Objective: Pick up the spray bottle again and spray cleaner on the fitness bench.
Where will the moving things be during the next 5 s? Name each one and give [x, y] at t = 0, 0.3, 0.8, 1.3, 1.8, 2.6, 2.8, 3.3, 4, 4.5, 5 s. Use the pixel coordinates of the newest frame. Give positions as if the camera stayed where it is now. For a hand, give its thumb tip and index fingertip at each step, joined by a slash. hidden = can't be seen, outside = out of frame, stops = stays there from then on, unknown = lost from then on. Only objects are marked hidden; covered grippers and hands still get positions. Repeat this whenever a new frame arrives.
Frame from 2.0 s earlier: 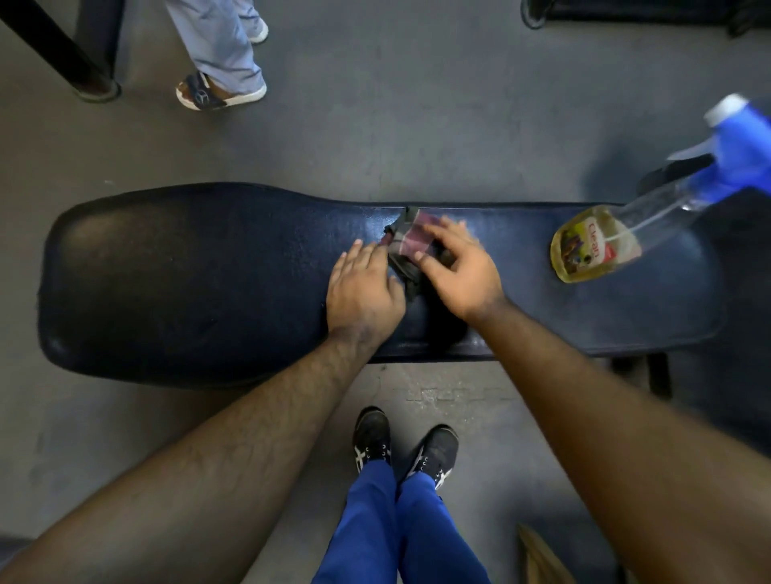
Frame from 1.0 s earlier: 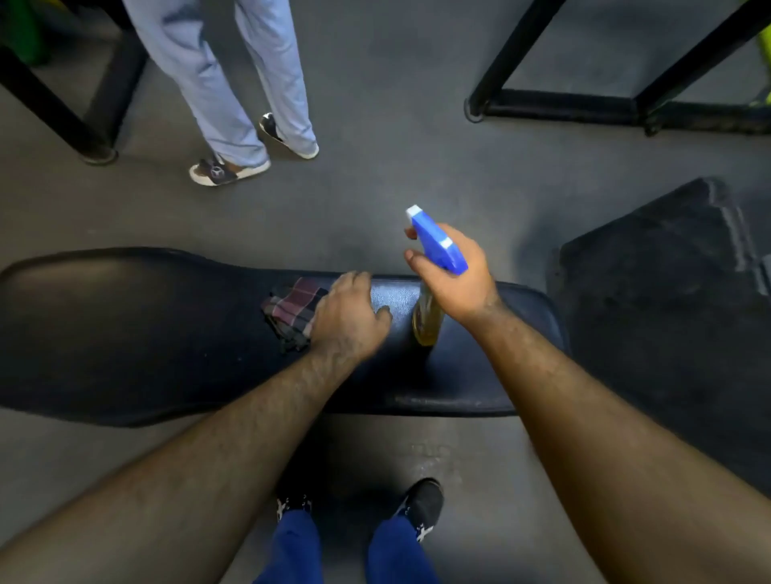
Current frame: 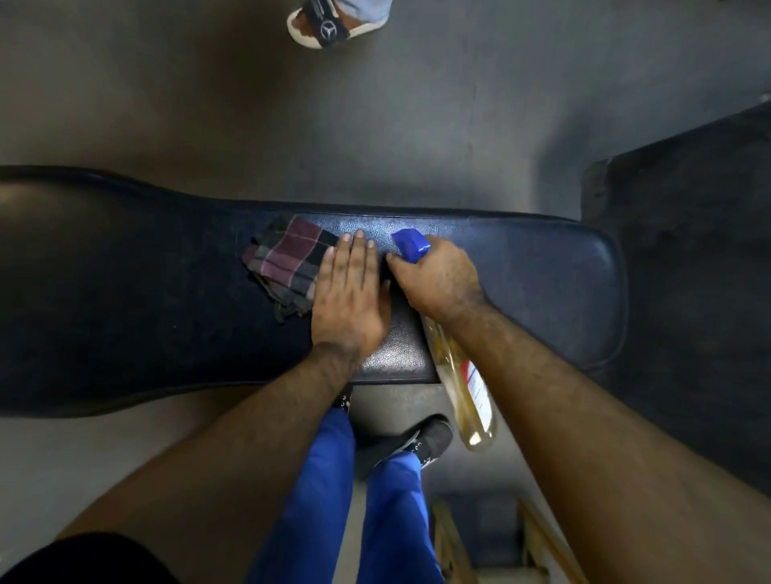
clear spray bottle with blue trigger head: [446, 343] [460, 353] [521, 363] [600, 363] [646, 395] [631, 483] [598, 491] [550, 477] [478, 466] [433, 442] [388, 466]
left hand: [379, 284]/[363, 244] [384, 281]/[365, 243] [460, 305]/[442, 264] [556, 305]/[536, 268] [556, 307]/[538, 265] [558, 308]/[543, 266] [512, 328]/[504, 288] [444, 328]/[430, 288] [383, 327]/[375, 287] [356, 345]/[349, 305] [337, 377]/[325, 311]
right hand: [389, 249]/[407, 263] [413, 258]/[430, 273] [495, 267]/[501, 283] [589, 274]/[591, 288] [646, 300]/[646, 316] [615, 386]/[628, 406] [573, 400]/[574, 393] [527, 377]/[530, 377] [446, 364]/[452, 362] [400, 339]/[411, 338] [365, 340]/[379, 358]

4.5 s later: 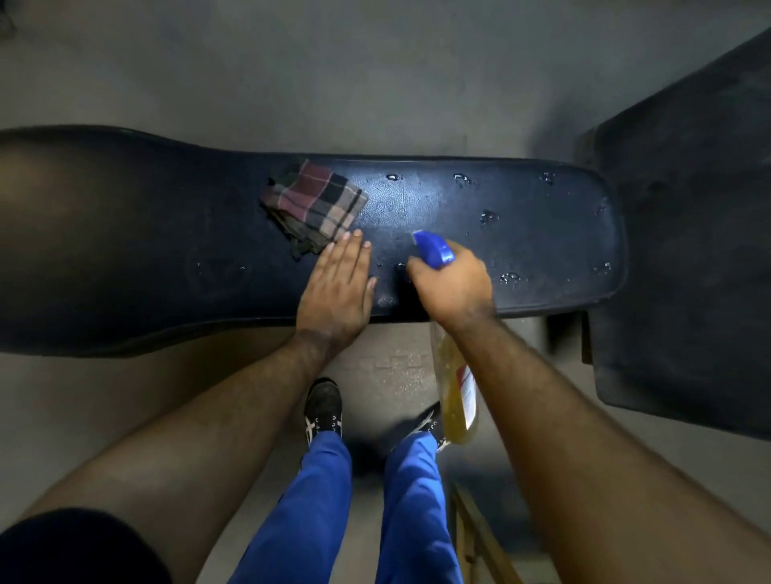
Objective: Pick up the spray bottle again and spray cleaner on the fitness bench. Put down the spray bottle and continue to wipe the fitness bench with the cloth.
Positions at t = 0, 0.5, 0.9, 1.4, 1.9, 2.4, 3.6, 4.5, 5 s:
clear spray bottle with blue trigger head: [451, 343] [411, 338] [220, 221] [118, 182] [142, 205] [136, 200] stops
plaid cloth: [314, 206] [314, 206] [314, 206] [314, 206] [314, 206] [314, 203] [327, 209] [371, 232] [409, 257]
left hand: [370, 278]/[362, 243] [356, 289]/[342, 231] [275, 309]/[275, 248] [206, 236]/[193, 214] [215, 282]/[183, 255] [293, 278]/[275, 258] [298, 268]/[270, 240] [298, 264]/[290, 231] [328, 246]/[325, 216]
right hand: [413, 255]/[423, 260] [381, 240]/[396, 256] [187, 189]/[180, 158] [72, 184]/[46, 128] [255, 284]/[245, 222] [325, 254]/[321, 235] [290, 230]/[287, 195] [335, 247]/[341, 210] [381, 263]/[387, 230]

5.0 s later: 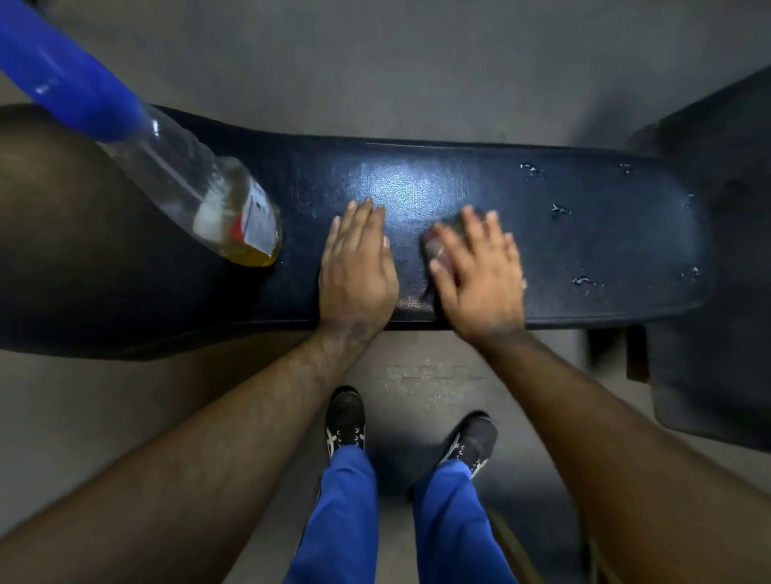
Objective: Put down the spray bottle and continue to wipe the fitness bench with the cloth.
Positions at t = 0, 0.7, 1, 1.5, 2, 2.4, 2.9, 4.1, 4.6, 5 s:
plaid cloth: [458, 255] [485, 174] [477, 166] [542, 199] [566, 276] [605, 193] [588, 193] [689, 256] [704, 168] [704, 207]
left hand: [379, 237]/[375, 203] [408, 218]/[392, 179] [411, 220]/[395, 181] [429, 234]/[423, 200] [503, 221]/[497, 192] [516, 224]/[502, 181] [516, 225]/[501, 184] [612, 211]/[604, 174] stops
right hand: [436, 259]/[442, 222] [447, 174]/[458, 139] [441, 172]/[453, 140] [514, 208]/[523, 174] [521, 306]/[514, 264] [570, 196]/[574, 159] [552, 230]/[539, 194] [633, 276]/[637, 238] [668, 174]/[671, 146] [654, 232]/[655, 190]

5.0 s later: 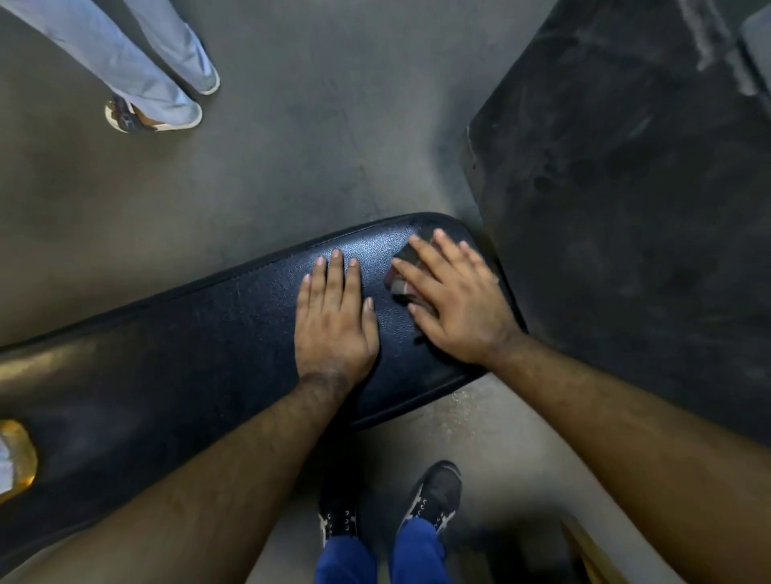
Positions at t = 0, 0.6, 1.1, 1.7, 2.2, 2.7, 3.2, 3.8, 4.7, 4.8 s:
plaid cloth: [428, 282] [422, 362] [364, 301] [339, 281] [338, 368] [217, 375] [199, 298] [238, 389] [135, 347] [114, 423]
left hand: [364, 301]/[345, 261] [359, 300]/[346, 261] [273, 328]/[245, 289] [263, 333]/[247, 296] [202, 371]/[197, 334] [161, 391]/[140, 353] [150, 392]/[127, 355] [117, 458]/[92, 418] [88, 471]/[82, 432] [85, 496]/[84, 460]
right hand: [415, 304]/[404, 258] [411, 395]/[395, 347] [329, 320]/[339, 272] [303, 295]/[314, 254] [317, 382]/[327, 336] [194, 406]/[199, 354] [167, 318]/[186, 275] [209, 407]/[230, 356] [106, 377]/[115, 329] [105, 461]/[91, 415]

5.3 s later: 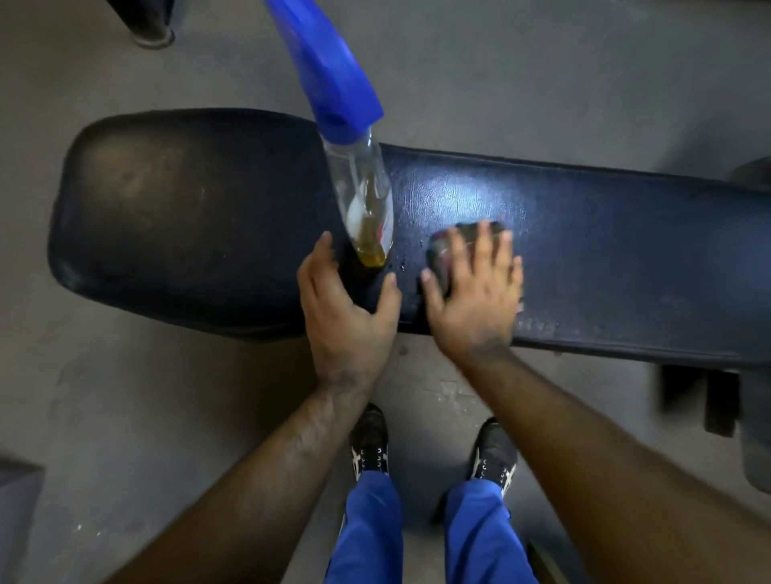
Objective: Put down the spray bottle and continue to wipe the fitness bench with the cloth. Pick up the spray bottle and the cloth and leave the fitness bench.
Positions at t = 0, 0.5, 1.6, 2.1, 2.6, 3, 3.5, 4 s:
clear spray bottle with blue trigger head: [354, 157] [291, 135] [246, 150] [341, 169] outside hidden outside outside
plaid cloth: [467, 263] [454, 197] [390, 281] [466, 370] outside outside outside outside
left hand: [390, 278]/[329, 240] [339, 189]/[315, 170] [305, 211]/[277, 190] [379, 266]/[351, 231] outside unknown
right hand: [428, 271]/[456, 232] [429, 201]/[445, 164] [391, 310]/[372, 272] [469, 354]/[453, 328] outside outside outside outside

